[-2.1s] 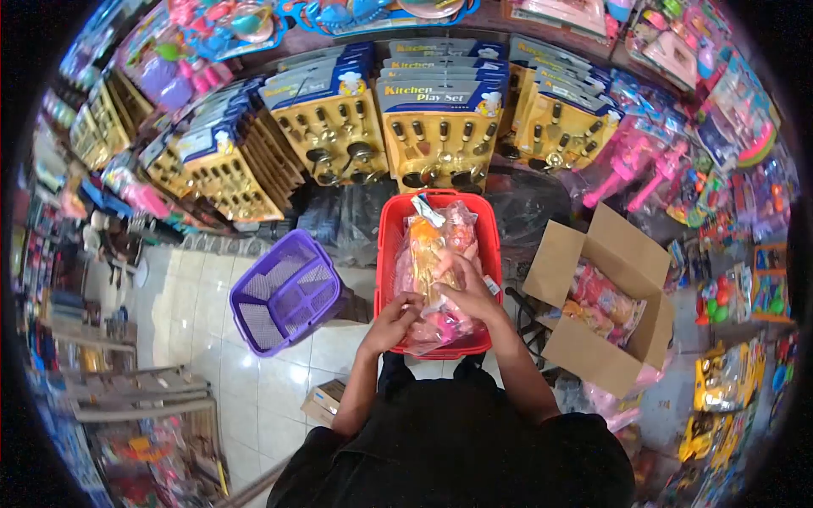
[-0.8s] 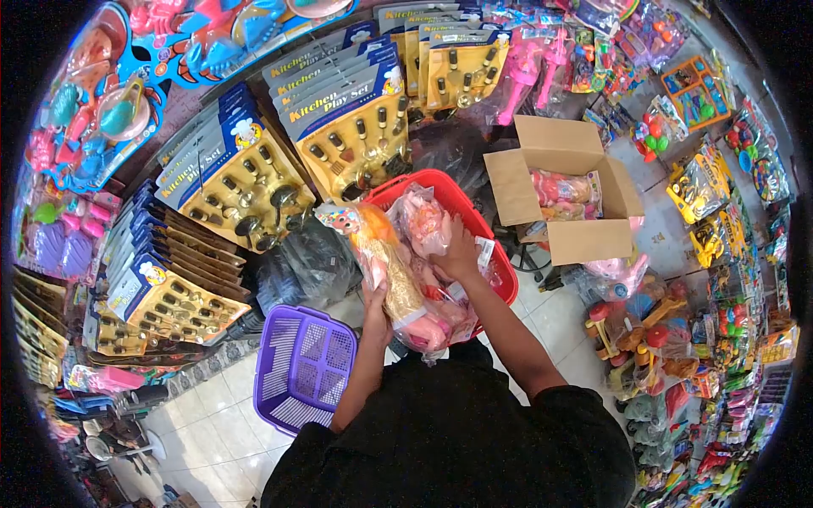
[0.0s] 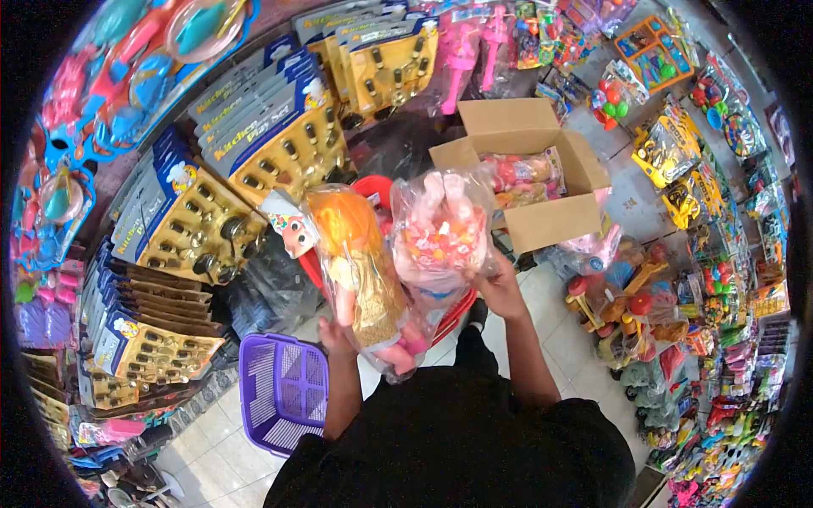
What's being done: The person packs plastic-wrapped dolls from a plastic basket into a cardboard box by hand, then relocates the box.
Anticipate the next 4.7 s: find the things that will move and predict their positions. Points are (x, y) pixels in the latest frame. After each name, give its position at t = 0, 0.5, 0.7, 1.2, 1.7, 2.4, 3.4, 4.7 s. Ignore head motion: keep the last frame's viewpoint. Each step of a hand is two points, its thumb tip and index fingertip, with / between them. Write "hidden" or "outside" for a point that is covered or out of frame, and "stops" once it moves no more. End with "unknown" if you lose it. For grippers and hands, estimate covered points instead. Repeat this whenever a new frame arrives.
wrapped doll with orange hair and gold dress: (363, 284) (517, 247) (548, 236) (564, 204) (552, 140) (504, 156) (516, 158) (516, 158)
wrapped doll in pink and orange floral dress: (441, 244) (571, 213) (595, 210) (595, 190) (614, 162) (560, 142) (528, 186) (523, 189)
left hand: (320, 319)/(343, 277) (506, 259)/(501, 237) (549, 243)/(538, 225) (568, 211)/(553, 195) (559, 154)/(544, 129) (524, 166)/(524, 147) (544, 184)/(540, 175) (494, 360)/(481, 352)
right hand: (464, 272)/(463, 250) (607, 253)/(593, 212) (624, 258)/(616, 212) (601, 221)/(620, 181) (614, 169)/(623, 154) (587, 149)/(581, 116) (560, 168)/(560, 166) (519, 360)/(512, 358)

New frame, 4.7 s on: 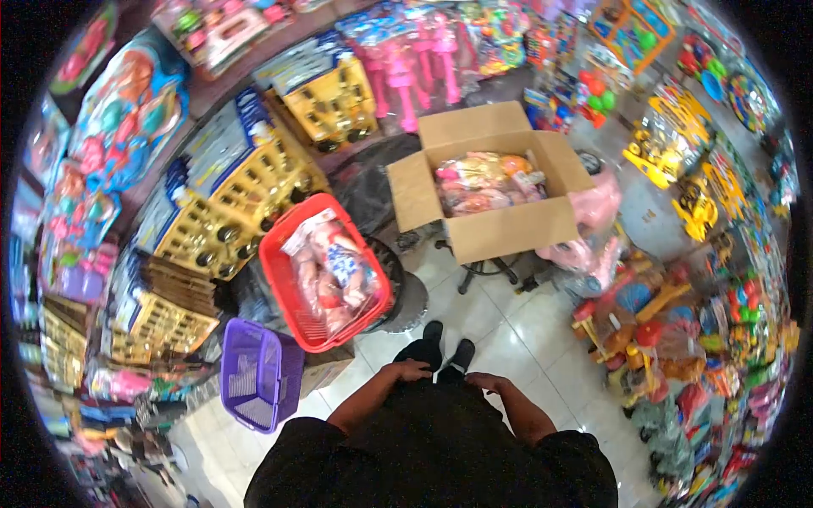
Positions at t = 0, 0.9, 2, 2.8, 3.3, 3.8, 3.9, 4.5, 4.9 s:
wrapped doll in blue and white floral dress: (340, 262) (332, 262) (342, 267) (412, 281) (490, 278) (519, 207) (516, 190) (540, 171) (497, 148)
wrapped doll in pale pink dress: (311, 279) (306, 278) (311, 268) (352, 258) (456, 246) (480, 194) (477, 182) (480, 160) (475, 163)
left hand: (432, 375)/(428, 366) (303, 285)/(293, 271) (313, 271)/(294, 264) (322, 254)/(327, 241) (430, 246)/(453, 241) (478, 204)/(483, 194) (476, 185)/(474, 178) (481, 154)/(484, 134) (472, 160)/(470, 144)
right hand: (463, 381)/(464, 378) (315, 270)/(322, 249) (336, 270)/(329, 258) (437, 293)/(435, 286) (504, 306)/(512, 274) (507, 242)/(531, 211) (510, 220)/(532, 192) (553, 188)/(558, 164) (529, 164)/(528, 133)

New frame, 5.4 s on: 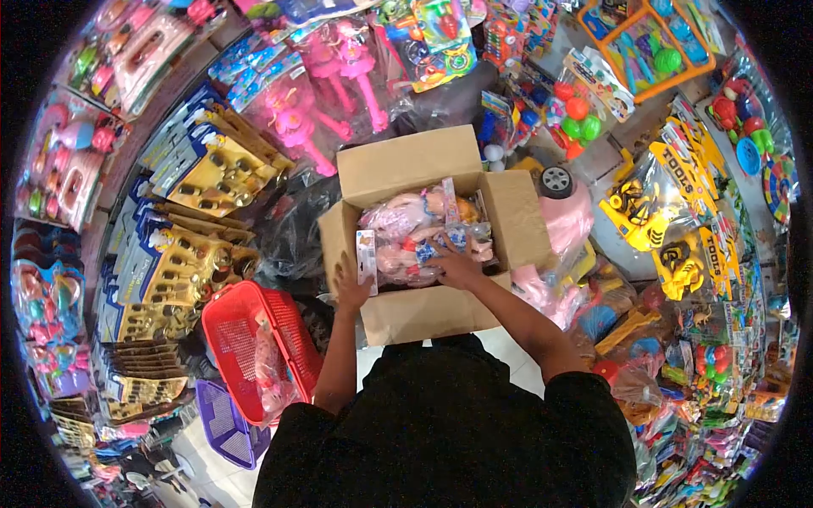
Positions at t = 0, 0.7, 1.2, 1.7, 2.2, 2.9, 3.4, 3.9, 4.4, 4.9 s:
wrapped doll in blue and white floral dress: (422, 254) (444, 254) stops
wrapped blonde doll in turquoise dress: (284, 356) (284, 356) (284, 356) (284, 356) (284, 356) (269, 353) (273, 358) (218, 384) (327, 414) (478, 323)
wrapped doll in red-speckled dress and pink hat: (269, 375) (269, 375) (269, 375) (269, 375) (269, 375) (268, 367) (262, 368) (224, 378) (264, 344) (407, 235)
left hand: (366, 278)/(344, 254) (368, 287)/(350, 271) (414, 402)/(415, 392) (366, 434)/(364, 422) (307, 464)/(319, 459) (276, 370)/(279, 360) (263, 375)/(258, 356) (220, 393)/(213, 368) (262, 386)/(270, 358) (396, 252)/(396, 215)
right hand: (443, 278)/(429, 266) (442, 316)/(445, 307) (421, 399)/(426, 396) (407, 434)/(410, 431) (364, 440)/(363, 436) (281, 368)/(283, 347) (280, 362)/(285, 358) (236, 391)/(233, 388) (368, 418)/(389, 392) (497, 339)/(518, 317)

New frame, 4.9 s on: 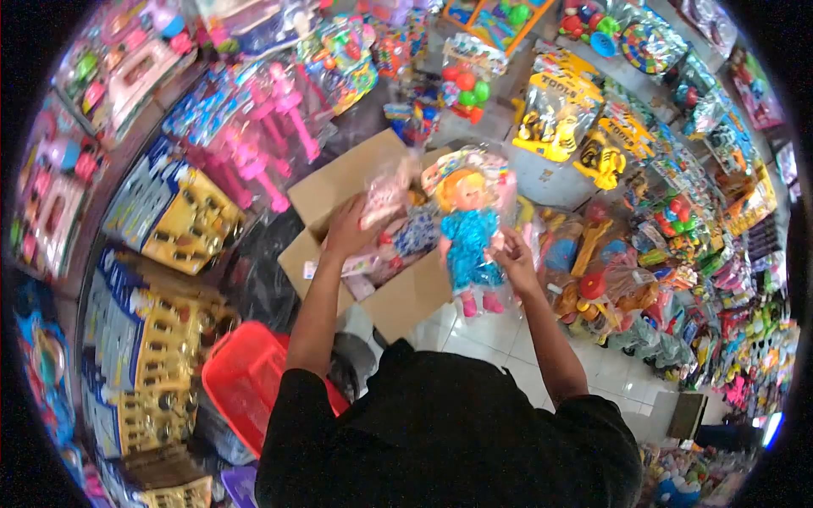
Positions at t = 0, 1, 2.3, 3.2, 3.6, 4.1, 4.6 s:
wrapped blonde doll in turquoise dress: (471, 236) (399, 224) (418, 213) (410, 181) (410, 181) hidden hidden
brown cardboard box: (379, 235) (379, 235) (380, 235) (378, 242) (374, 228) (363, 228) (374, 217)
left hand: (376, 224)/(365, 194) (397, 242)/(373, 209) (427, 215)/(407, 192) (363, 297)/(352, 290) (362, 285)/(344, 284) (316, 301)/(321, 296) (351, 247)/(322, 225)
right hand: (491, 252)/(497, 228) (409, 208)/(399, 190) (442, 231)/(443, 200) (445, 220)/(433, 202) (453, 206)/(448, 191) (431, 222)/(427, 198) (383, 228)/(384, 204)

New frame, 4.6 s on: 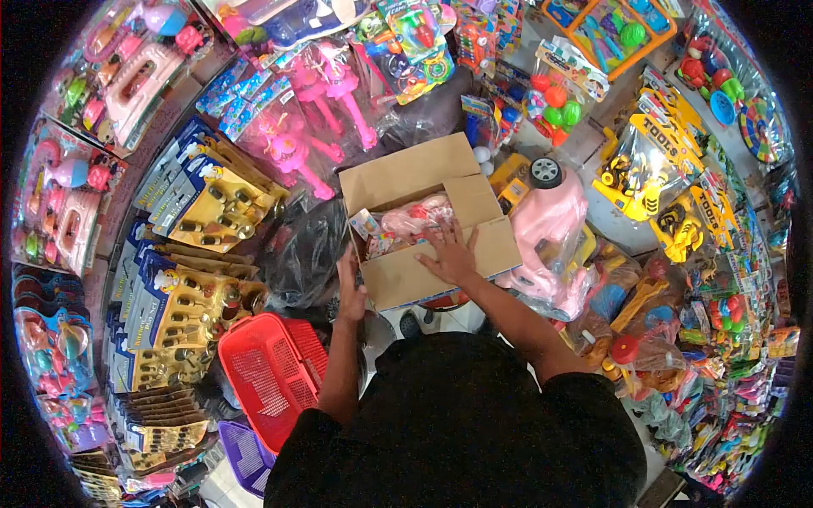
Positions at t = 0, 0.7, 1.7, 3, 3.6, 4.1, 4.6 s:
brown cardboard box: (422, 226) (421, 225) (419, 221) (432, 248) (431, 244) (432, 239) (446, 253)
left hand: (375, 283)/(352, 248) (381, 255)/(355, 225) (399, 258)/(389, 236) (359, 248)/(369, 255) (367, 246)/(358, 231) (379, 247)/(375, 247) (378, 256)/(372, 254)
right hand: (421, 257)/(429, 228) (401, 260)/(394, 229) (450, 193)/(454, 178) (487, 207)/(485, 207) (489, 211)/(494, 206) (489, 212)/(494, 206) (515, 236)/(511, 226)

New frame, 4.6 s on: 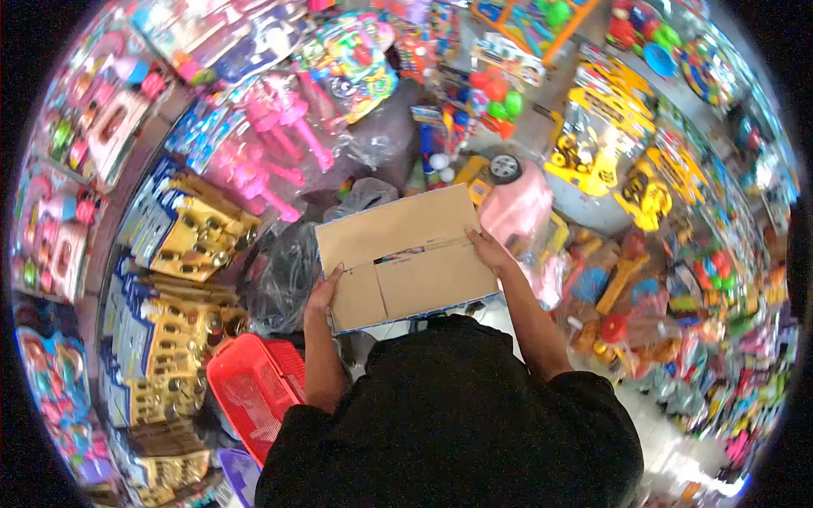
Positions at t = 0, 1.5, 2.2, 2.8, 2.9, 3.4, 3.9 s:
brown cardboard box: (406, 257) (640, 458) (662, 474) (677, 474) (676, 472) (697, 466) (704, 461)
left hand: (340, 266)/(337, 266) (657, 424)/(653, 413) (684, 444)/(678, 438) (695, 443)/(691, 437) (694, 442)/(691, 437) (715, 438)/(710, 434) (720, 437)/(717, 433)
right hand: (468, 229)/(465, 221) (636, 489)/(632, 484) (647, 506)/(641, 503) (666, 502)/(662, 499) (664, 500)/(660, 497) (685, 494)/(679, 493) (690, 489)/(685, 487)

